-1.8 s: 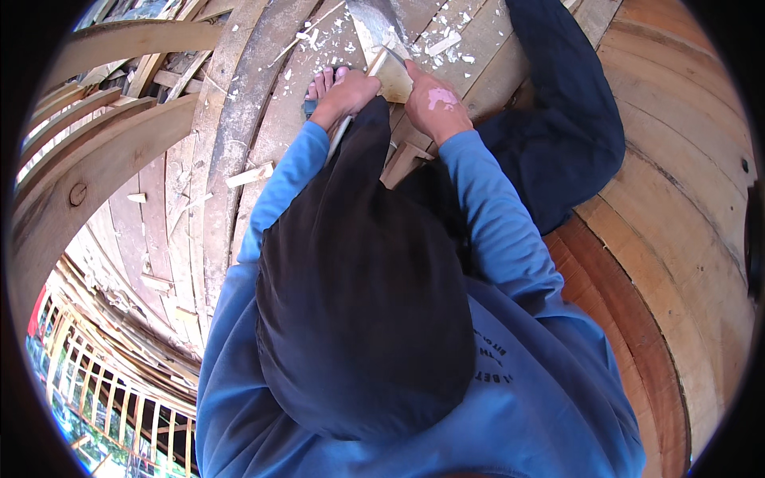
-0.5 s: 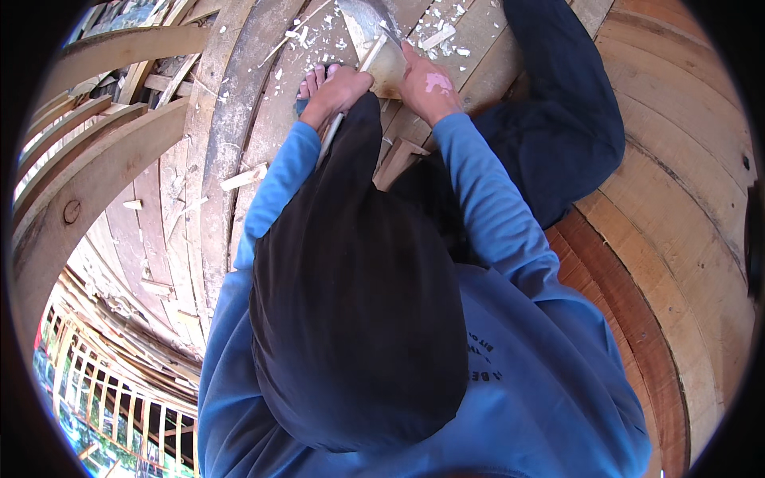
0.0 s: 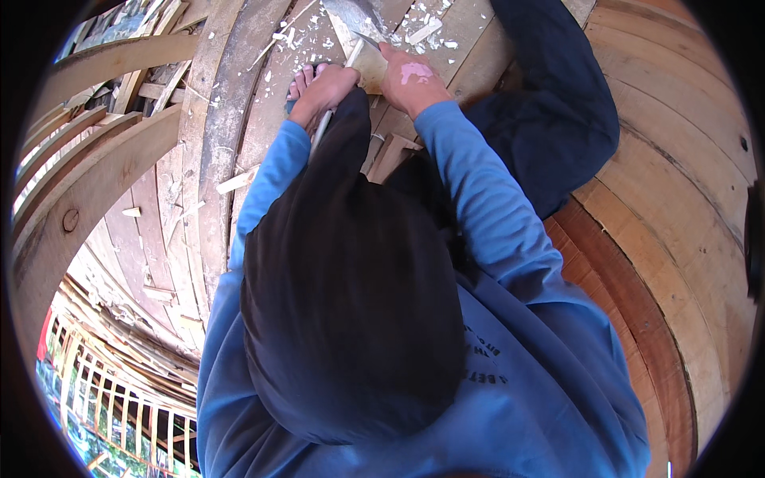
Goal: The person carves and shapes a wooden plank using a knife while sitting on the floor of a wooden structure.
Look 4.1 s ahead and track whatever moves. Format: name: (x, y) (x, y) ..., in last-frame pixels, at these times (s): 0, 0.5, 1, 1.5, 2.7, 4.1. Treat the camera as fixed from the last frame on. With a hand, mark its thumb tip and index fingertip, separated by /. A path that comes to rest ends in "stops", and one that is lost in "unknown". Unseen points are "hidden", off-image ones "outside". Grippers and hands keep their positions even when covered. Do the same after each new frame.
short pale wooden plank: (350, 62) (351, 53) (324, 39) (289, 12) (311, 27) (347, 76)
carving knife with curved blade: (375, 44) (379, 30) (451, 50) (456, 54) (388, 13) (381, 54)
left hand: (357, 84)/(345, 85) (356, 81)/(346, 93) (352, 51)/(316, 46) (331, 18)/(294, 24) (318, 40)/(298, 46) (354, 88)/(337, 89)
right hand: (390, 70)/(388, 52) (391, 52)/(385, 36) (441, 50)/(445, 26) (448, 66)/(454, 41) (403, 50)/(397, 10) (402, 87)/(392, 63)

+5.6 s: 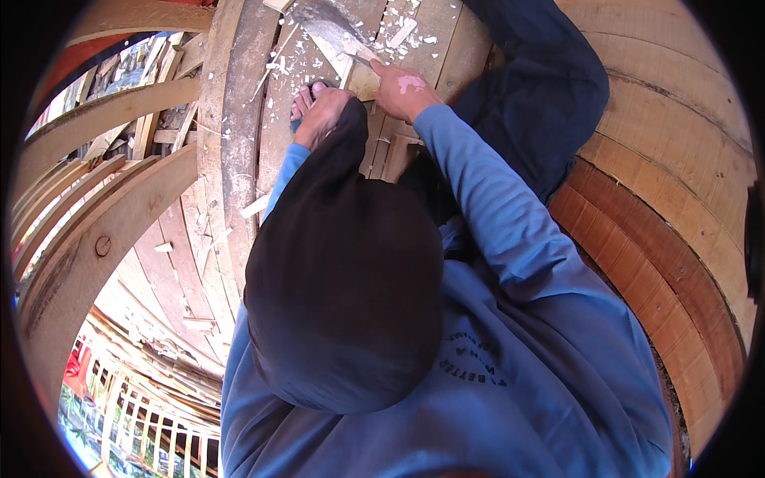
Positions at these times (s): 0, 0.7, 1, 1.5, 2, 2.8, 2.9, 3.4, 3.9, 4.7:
carving knife with curved blade: (365, 61) (351, 56) (374, 49) (367, 61) (385, 53) (352, 53) (355, 47) (367, 63) (361, 55) (411, 20)
left hand: (339, 99)/(326, 89) (327, 93)/(328, 97) (353, 101)/(356, 98) (350, 102)/(350, 99) stops
right hand: (383, 84)/(378, 65) (361, 73)/(366, 69) (388, 72)/(384, 56) (384, 78)/(381, 71) (394, 70)/(386, 55) (366, 70)/(369, 60) (374, 65)/(375, 53) (386, 85)/(380, 69) (377, 72)/(378, 63) (423, 47)/(431, 33)

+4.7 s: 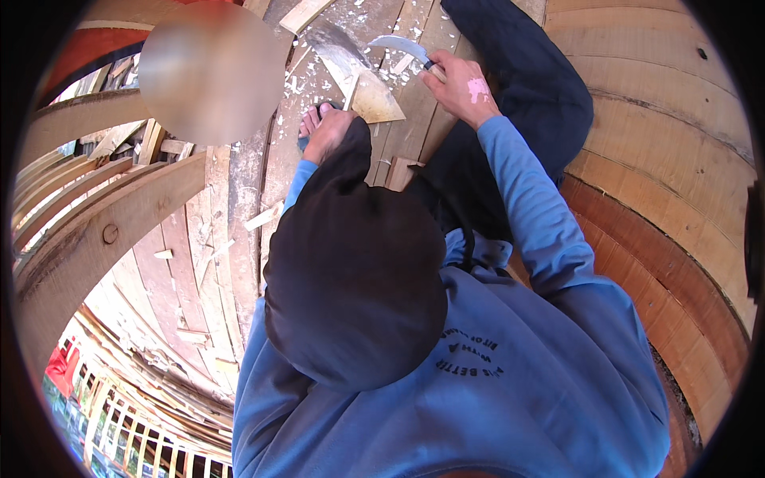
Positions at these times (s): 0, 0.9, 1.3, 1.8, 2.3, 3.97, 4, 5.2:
carving knife with curved blade: (414, 50) (384, 85) (387, 87) (379, 88) (377, 83) (373, 84) (371, 85) (361, 79)
left hand: (352, 125)/(352, 125) (359, 123)/(354, 124) (359, 99)/(354, 123) (358, 101)/(353, 124) (363, 100)/(350, 115) (350, 96)/(345, 116) (350, 95)/(346, 117) (357, 97)/(345, 110)
right hand: (423, 76)/(431, 62) (400, 98)/(416, 102) (402, 101)/(415, 103) (394, 97)/(410, 106) (391, 91)/(405, 96) (391, 96)/(399, 95) (391, 99)/(398, 97) (375, 83)/(385, 87)

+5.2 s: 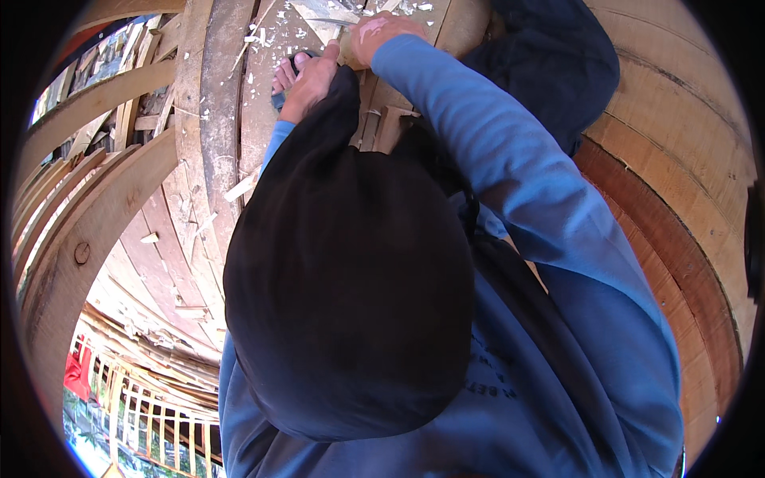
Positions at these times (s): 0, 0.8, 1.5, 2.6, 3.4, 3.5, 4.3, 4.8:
carving knife with curved blade: (341, 23) (357, 16) (361, 31) (373, 31) (362, 36) (362, 37) (354, 32) (356, 33)
left hand: (337, 43)/(325, 59) (346, 45)/(337, 64) (338, 46)/(332, 68) (344, 73)/(343, 50) (341, 74)/(339, 51) (340, 73)/(337, 53) (334, 58)/(326, 53) (333, 66)/(324, 54)
right hand: (357, 26)/(370, 30) (367, 22)/(386, 30) (376, 39)/(392, 42) (386, 39)/(405, 53) (378, 43)/(399, 57) (377, 43)/(399, 58) (368, 41)/(379, 50) (367, 40)/(383, 52)

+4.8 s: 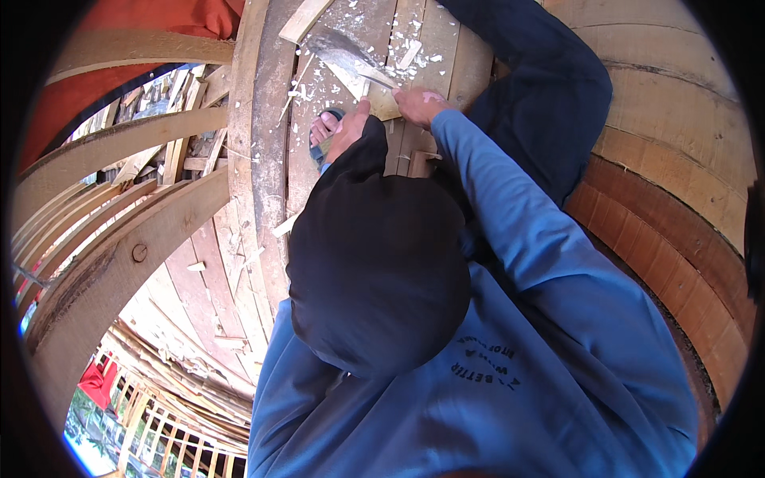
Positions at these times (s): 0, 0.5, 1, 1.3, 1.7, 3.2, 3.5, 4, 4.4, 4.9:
right hand: (394, 90)/(409, 100) (396, 93)/(406, 97) (390, 95)/(407, 101) (390, 85)/(406, 93) (401, 96)/(414, 107) (383, 83)/(403, 89) (380, 86)/(398, 88) (386, 76)/(401, 81) (385, 90)/(406, 97) (386, 86)/(402, 96)

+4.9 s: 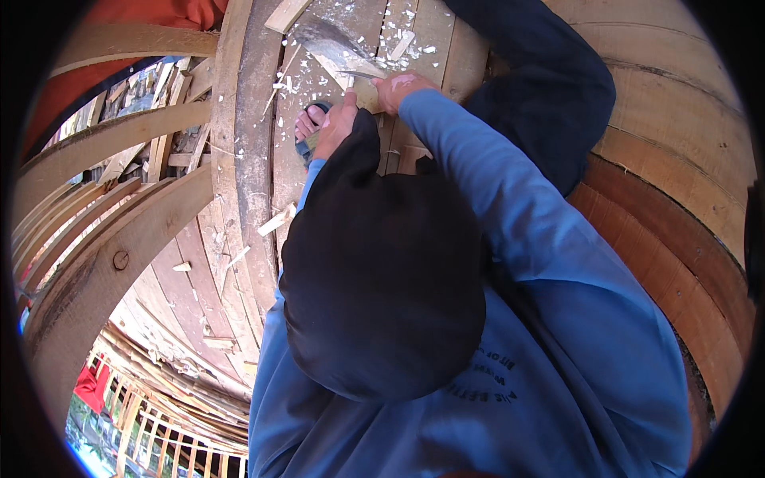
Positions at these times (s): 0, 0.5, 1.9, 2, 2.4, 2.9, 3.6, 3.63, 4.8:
short pale wooden plank: (350, 85) (344, 76) (351, 78) (346, 81) (358, 78) (315, 92) (314, 80) stops
carving knife with curved blade: (367, 75) (358, 65) (372, 70) (366, 73) (368, 56) (402, 66) (411, 44) (411, 44) (380, 46)
left hand: (366, 103)/(354, 98) (364, 96)/(351, 92) (364, 95)/(353, 94) (363, 97)/(352, 96) (359, 95)/(348, 95) (335, 98)/(319, 104) (331, 88)/(306, 89) (335, 88)/(308, 88) (323, 82)/(326, 110)
right hand: (376, 79)/(393, 89) (365, 68)/(385, 73) (380, 79)/(396, 84) (376, 78)/(393, 83) (377, 66)/(390, 72) (390, 73)/(400, 87) (393, 57)/(404, 70) (393, 58)/(403, 70) (387, 51)/(392, 75)

